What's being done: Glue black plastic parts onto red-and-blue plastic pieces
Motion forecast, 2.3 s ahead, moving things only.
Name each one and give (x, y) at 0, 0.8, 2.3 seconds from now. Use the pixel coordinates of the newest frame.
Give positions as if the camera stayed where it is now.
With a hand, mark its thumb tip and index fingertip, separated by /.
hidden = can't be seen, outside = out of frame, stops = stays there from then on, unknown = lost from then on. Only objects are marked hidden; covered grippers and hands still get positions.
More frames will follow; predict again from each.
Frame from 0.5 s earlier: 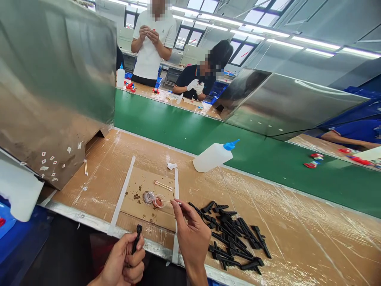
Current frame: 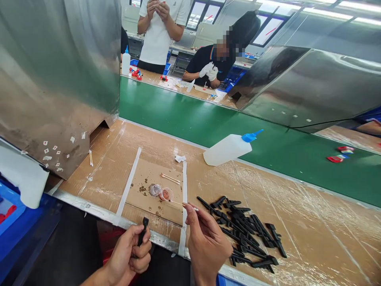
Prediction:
cotton swab glue applicator: (178, 204) (159, 225) (158, 226)
right hand: (187, 209)/(189, 207) (163, 230)/(163, 227) (163, 230)/(161, 222)

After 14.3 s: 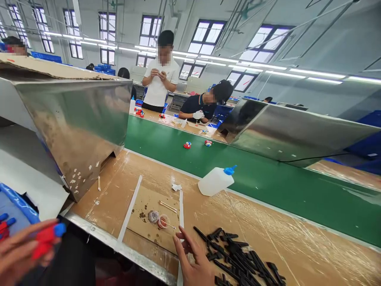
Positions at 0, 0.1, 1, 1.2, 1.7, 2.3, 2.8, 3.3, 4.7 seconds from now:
cotton swab glue applicator: (170, 226) (171, 228) (172, 222) (172, 223) (173, 223) (170, 225) (170, 225) (170, 225) (167, 248)
red-and-blue plastic piece: hidden (98, 246) (146, 251) (148, 253) (147, 257) (120, 215) (113, 205) stops
right hand: (177, 241)/(180, 229) (174, 234)/(175, 226) (175, 226)/(175, 222) (177, 227)/(178, 224) (176, 228)/(176, 224) (196, 233)/(195, 225) (229, 241)/(228, 235) (171, 266)/(170, 258) (172, 255)/(173, 250)

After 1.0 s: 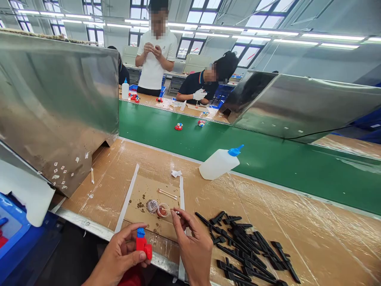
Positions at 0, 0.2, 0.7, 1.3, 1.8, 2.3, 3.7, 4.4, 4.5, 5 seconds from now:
cotton swab glue applicator: (170, 211) (171, 211) (171, 211) (169, 214) (169, 214) (169, 214) (165, 239) (154, 237) (154, 238) (159, 237)
red-and-blue plastic piece: (143, 244) (144, 246) (143, 249) (114, 208) (106, 198) stops
left hand: (147, 251)/(148, 226) (145, 248)/(149, 227) (142, 251)/(146, 250) (116, 218)/(119, 207) (109, 207)/(108, 192) (147, 244)/(153, 250) (144, 238)/(148, 249) (144, 240)/(146, 252) stops
right hand: (173, 215)/(174, 211) (176, 216)/(177, 212) (175, 216)/(175, 212) (197, 220)/(195, 211) (234, 228)/(232, 220) (170, 258)/(169, 249) (170, 246)/(172, 240) (159, 242)/(155, 235) (158, 244)/(153, 234) (166, 241)/(166, 235)

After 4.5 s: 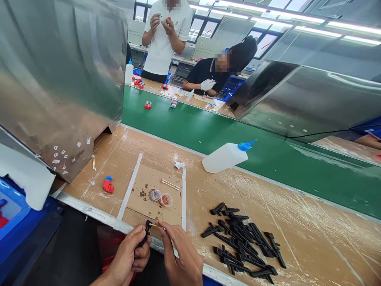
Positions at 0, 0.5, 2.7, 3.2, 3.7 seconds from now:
cotton swab glue applicator: (158, 226) (163, 226) (171, 207) stops
red-and-blue plastic piece: (108, 185) (108, 185) (132, 233) (136, 234) (137, 237)
left hand: (147, 229)/(148, 239) (145, 228)/(149, 237) (131, 223)/(136, 216) (138, 237)/(141, 219) (140, 239)/(142, 221)
right hand: (162, 232)/(158, 223) (170, 230)/(169, 224) unknown

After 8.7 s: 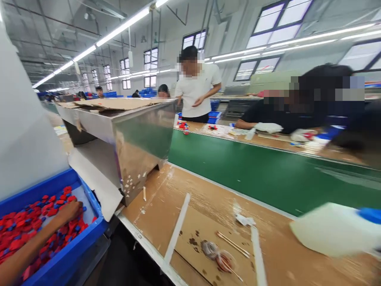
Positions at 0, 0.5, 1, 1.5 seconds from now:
cotton swab glue applicator: (233, 272) (231, 274) (223, 265) (238, 267)

